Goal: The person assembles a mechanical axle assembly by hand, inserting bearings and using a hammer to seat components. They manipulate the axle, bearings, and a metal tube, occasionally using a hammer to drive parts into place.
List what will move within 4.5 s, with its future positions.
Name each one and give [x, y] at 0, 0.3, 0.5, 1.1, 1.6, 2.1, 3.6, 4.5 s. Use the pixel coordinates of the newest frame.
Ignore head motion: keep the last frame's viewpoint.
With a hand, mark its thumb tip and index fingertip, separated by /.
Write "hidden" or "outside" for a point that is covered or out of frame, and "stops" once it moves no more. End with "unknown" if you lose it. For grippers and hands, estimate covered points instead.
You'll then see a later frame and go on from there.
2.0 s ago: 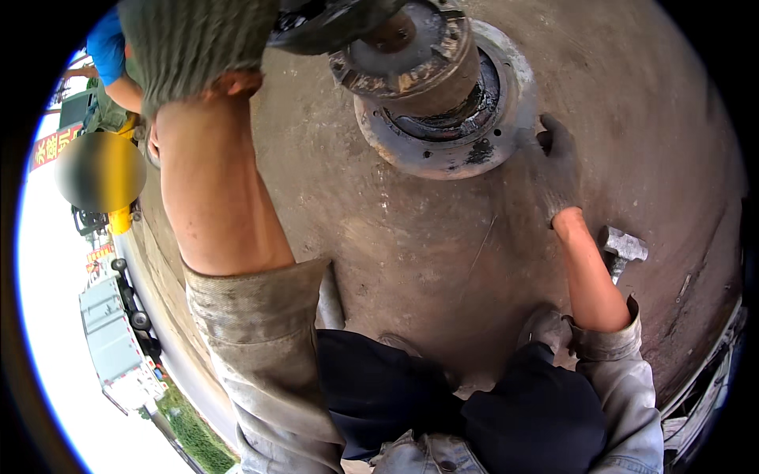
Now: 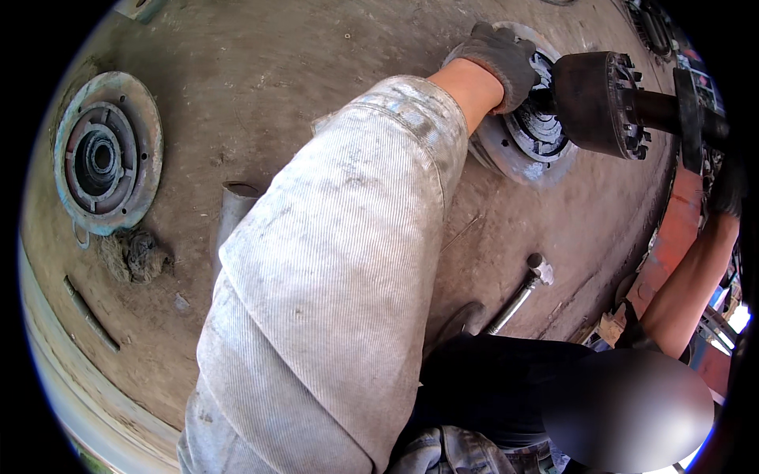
axle assembly with rotor, bearing and round end plate: [589, 103] [587, 90] [588, 94] [596, 100] [594, 101] [597, 107] [591, 121] [596, 118]
left hand: [498, 90]/[520, 67] [500, 89]/[514, 67] [497, 87]/[511, 69] [500, 76]/[511, 72] [492, 54]/[496, 46] [486, 50]/[475, 48] [441, 71]/[426, 67] [440, 71]/[430, 66]

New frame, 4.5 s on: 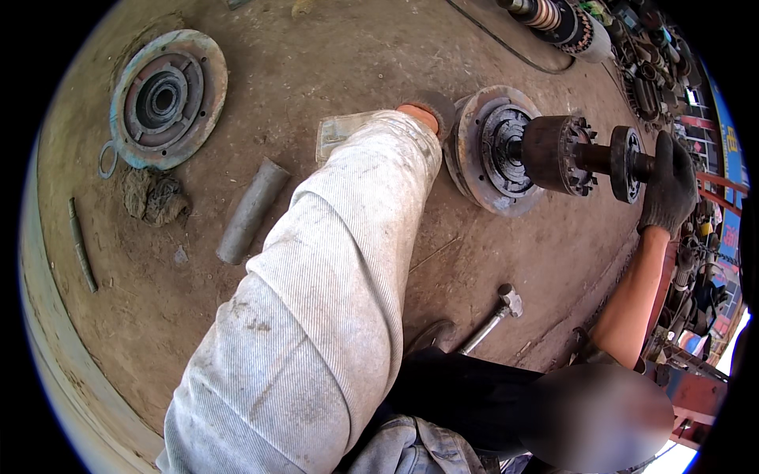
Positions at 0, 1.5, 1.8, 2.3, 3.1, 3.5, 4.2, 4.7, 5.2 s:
axle assembly with rotor, bearing and round end plate: [555, 154] [539, 122] [543, 113] [587, 134] [563, 125] [543, 110] [544, 114] [572, 127] [564, 122]
left hand: [445, 118]/[438, 114] [693, 159]/[688, 143] [697, 135]/[688, 118] [695, 128]/[694, 111] [660, 86]/[681, 98] [666, 106]/[682, 111] [691, 96]/[680, 82] [681, 112]/[681, 99] [658, 97]/[676, 101]
right hand: [661, 136]/[666, 137] [546, 181]/[534, 182] [557, 169]/[549, 169] [458, 195]/[446, 190] [506, 216]/[493, 215] [569, 182]/[554, 181] [568, 169]/[552, 172] [429, 212]/[417, 213] [421, 237]/[409, 232]

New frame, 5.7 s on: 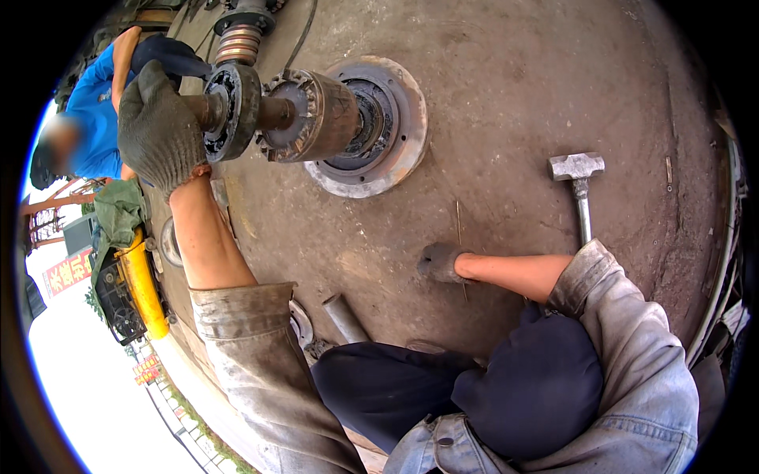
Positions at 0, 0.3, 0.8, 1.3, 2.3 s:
axle assembly with rotor, bearing and round end plate: [313, 116] [313, 116] [320, 117] [332, 116] [299, 165]
left hand: [166, 79]/[163, 66] [167, 74]/[166, 65] [178, 59]/[169, 66] [189, 61]/[176, 59] [338, 330]/[354, 337]
right hand: [419, 270]/[422, 264] [420, 270]/[423, 265] [427, 282]/[431, 277] [430, 280]/[434, 275] [494, 302]/[492, 293]

